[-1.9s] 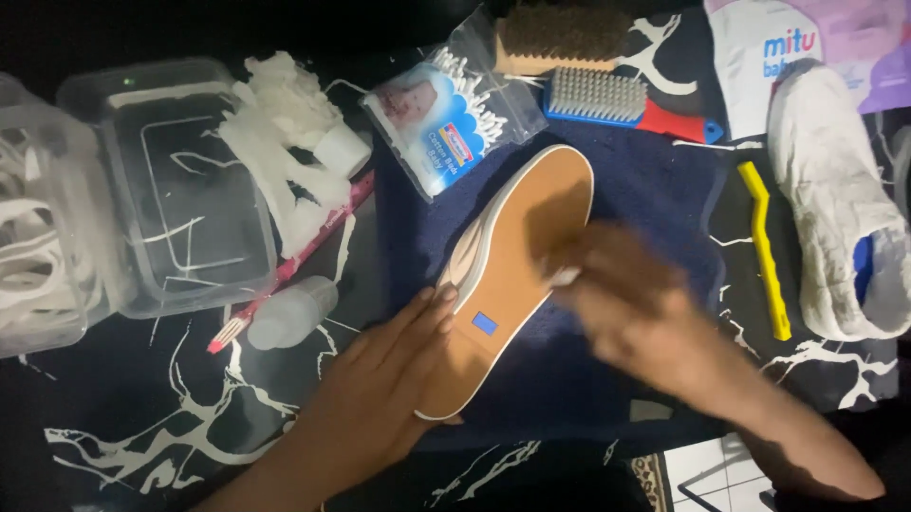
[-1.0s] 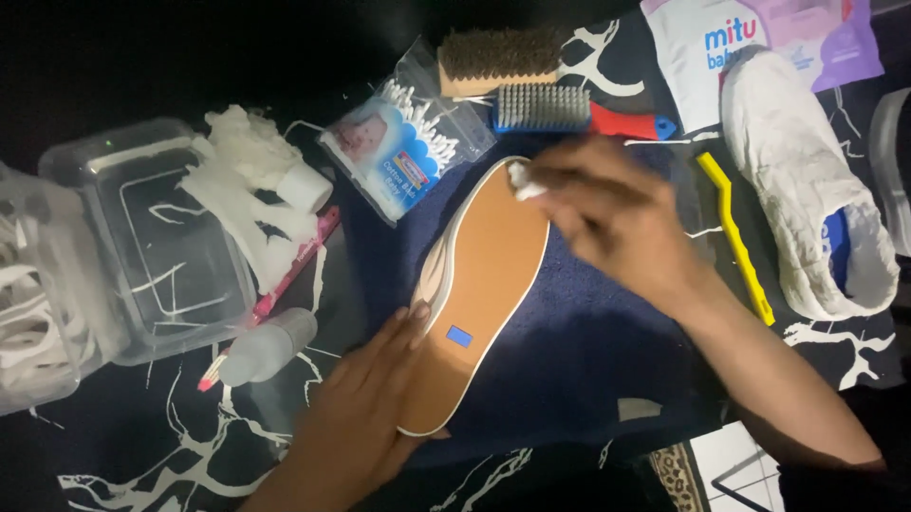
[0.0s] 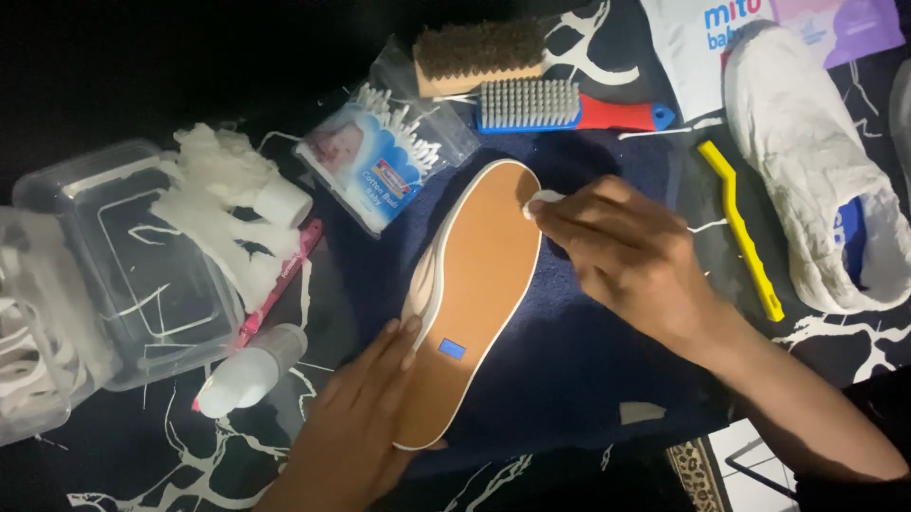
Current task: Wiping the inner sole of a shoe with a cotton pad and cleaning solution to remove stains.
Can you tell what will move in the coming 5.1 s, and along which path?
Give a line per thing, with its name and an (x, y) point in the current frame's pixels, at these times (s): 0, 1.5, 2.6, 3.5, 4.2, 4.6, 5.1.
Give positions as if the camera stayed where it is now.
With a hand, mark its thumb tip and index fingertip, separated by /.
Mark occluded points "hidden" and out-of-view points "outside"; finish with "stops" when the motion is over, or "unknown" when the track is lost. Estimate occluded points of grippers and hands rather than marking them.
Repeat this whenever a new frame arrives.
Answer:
crumpled white cotton pad: (539, 203) (468, 353) (521, 176) (530, 245) (455, 358) (454, 350) (453, 362)
left hand: (441, 435)/(424, 338) (407, 421)/(428, 350) (426, 415)/(426, 351) (408, 412)/(419, 349) (417, 424)/(420, 345) (410, 419)/(419, 345) (409, 413)/(418, 346)
right hand: (559, 231)/(538, 216) (461, 402)/(457, 380) (530, 192)/(519, 180) (577, 273)/(532, 251) (474, 383)/(462, 366) (471, 386)/(452, 364) (466, 413)/(470, 397)

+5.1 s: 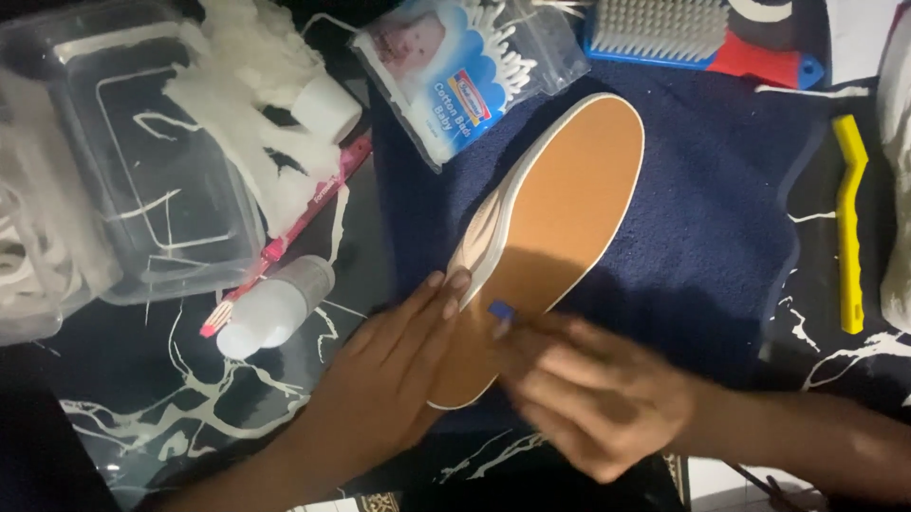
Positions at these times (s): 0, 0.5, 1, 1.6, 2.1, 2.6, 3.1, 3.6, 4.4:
crumpled white cotton pad: (503, 329) (500, 326) (536, 312) (538, 283) (549, 293) (577, 263) (596, 246) (594, 244) (641, 188)
left hand: (435, 371)/(460, 304) (430, 368)/(461, 306) (435, 366)/(462, 303) (446, 375)/(460, 302) (449, 378)/(461, 303) (434, 374)/(462, 298) (443, 375)/(463, 299) (442, 378)/(462, 304) (458, 386)/(462, 304)
right hand: (514, 388)/(517, 370) (505, 368)/(498, 348) (561, 349)/(551, 326) (559, 313)/(546, 288) (556, 335)/(548, 322) (601, 304)/(575, 283) (640, 312)/(593, 265) (626, 252)/(597, 252) (662, 201)/(654, 191)

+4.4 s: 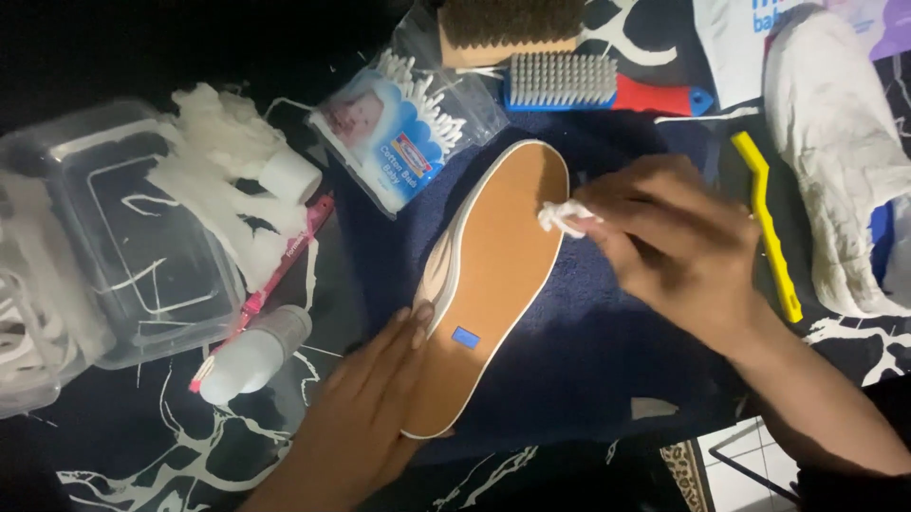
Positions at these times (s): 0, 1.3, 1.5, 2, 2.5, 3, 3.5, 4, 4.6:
crumpled white cotton pad: (562, 216) (557, 215) (458, 362) (501, 282) (466, 351) (488, 297) (499, 296) (498, 348) (529, 244)
left hand: (436, 413)/(428, 335) (429, 412)/(431, 332) (431, 414)/(429, 333) (436, 417)/(433, 335) (471, 462)/(433, 344) (484, 466)/(447, 297) (480, 422)/(443, 286) (480, 418)/(441, 286) (486, 413)/(436, 285)
right hand: (580, 225)/(575, 217) (557, 245)/(549, 240) (477, 372)/(464, 355) (515, 294)/(512, 285) (502, 368)/(467, 364) (528, 299)/(486, 301) (494, 309)/(497, 299) (520, 361)/(498, 352) (559, 267)/(547, 278)

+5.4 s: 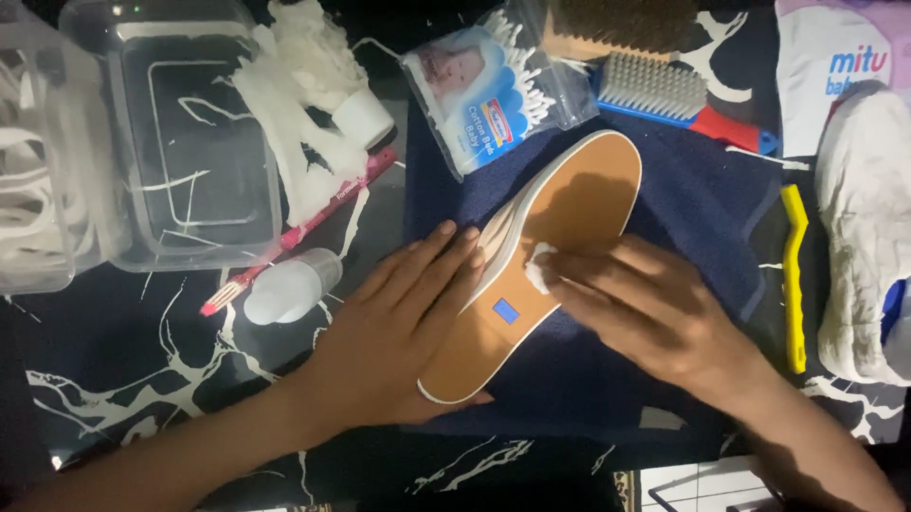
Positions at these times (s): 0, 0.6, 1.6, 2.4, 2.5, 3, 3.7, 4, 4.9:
crumpled white cotton pad: (541, 267) (544, 286) (592, 280) (581, 258) (588, 258) (589, 267) (580, 263) (566, 252) (573, 260)
right hand: (564, 302)/(555, 287) (585, 319)/(565, 309) (593, 289)/(593, 278) (580, 260)/(578, 262) (598, 260)/(596, 258) (620, 302)/(610, 280) (595, 263)/(589, 252) (592, 283)/(571, 260) (626, 296)/(579, 271)

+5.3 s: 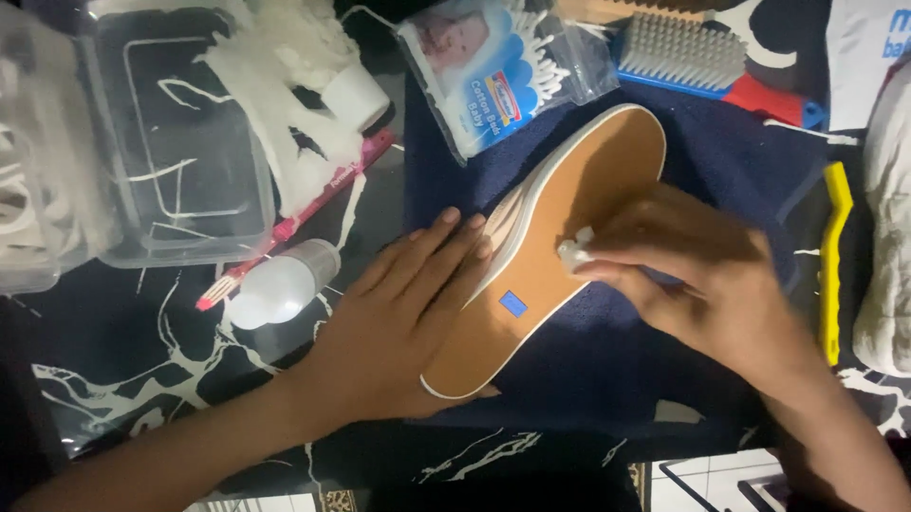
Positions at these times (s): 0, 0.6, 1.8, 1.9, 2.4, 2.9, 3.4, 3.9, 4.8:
crumpled white cotton pad: (576, 252) (592, 269) (525, 319) (519, 323) (543, 325) (601, 279) (618, 241) (604, 259) (558, 321)
right hand: (592, 280)/(579, 260) (600, 294)/(578, 276) (577, 325)/(562, 287) (540, 354)/(528, 335) (541, 345)/(538, 332) (590, 306)/(587, 300) (640, 253)/(614, 240) (624, 266)/(594, 258) (558, 338)/(544, 326)

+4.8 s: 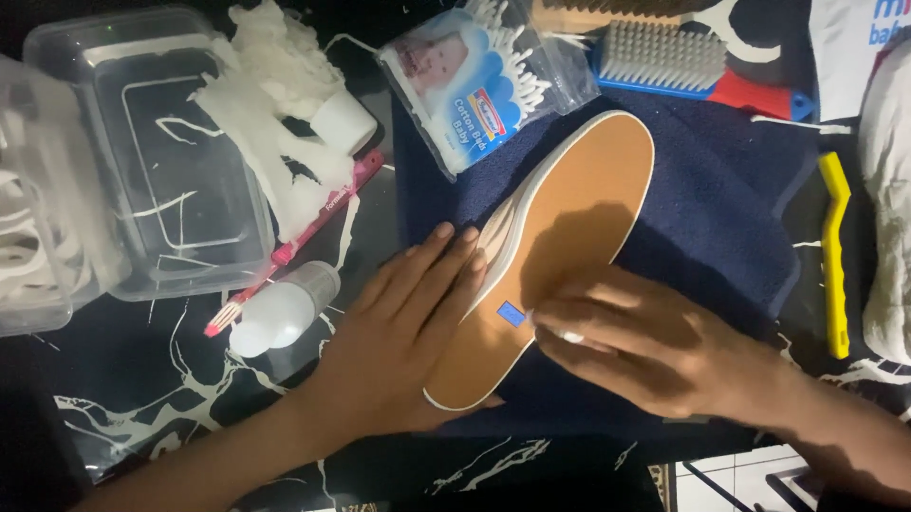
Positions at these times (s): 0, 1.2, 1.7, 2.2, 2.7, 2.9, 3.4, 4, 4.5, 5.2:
crumpled white cotton pad: (557, 329) (653, 253) (670, 180) (631, 226) (513, 379) (513, 341) (626, 219) (628, 242) (668, 170) (673, 169)
right hand: (558, 345)/(543, 334) (660, 265)/(687, 218) (665, 194)/(680, 188) (632, 224)/(626, 230) (511, 396)/(506, 386) (532, 366)/(515, 357) (651, 237)/(647, 234) (639, 258)/(632, 247) (681, 178)/(645, 185) (682, 184)/(648, 177)

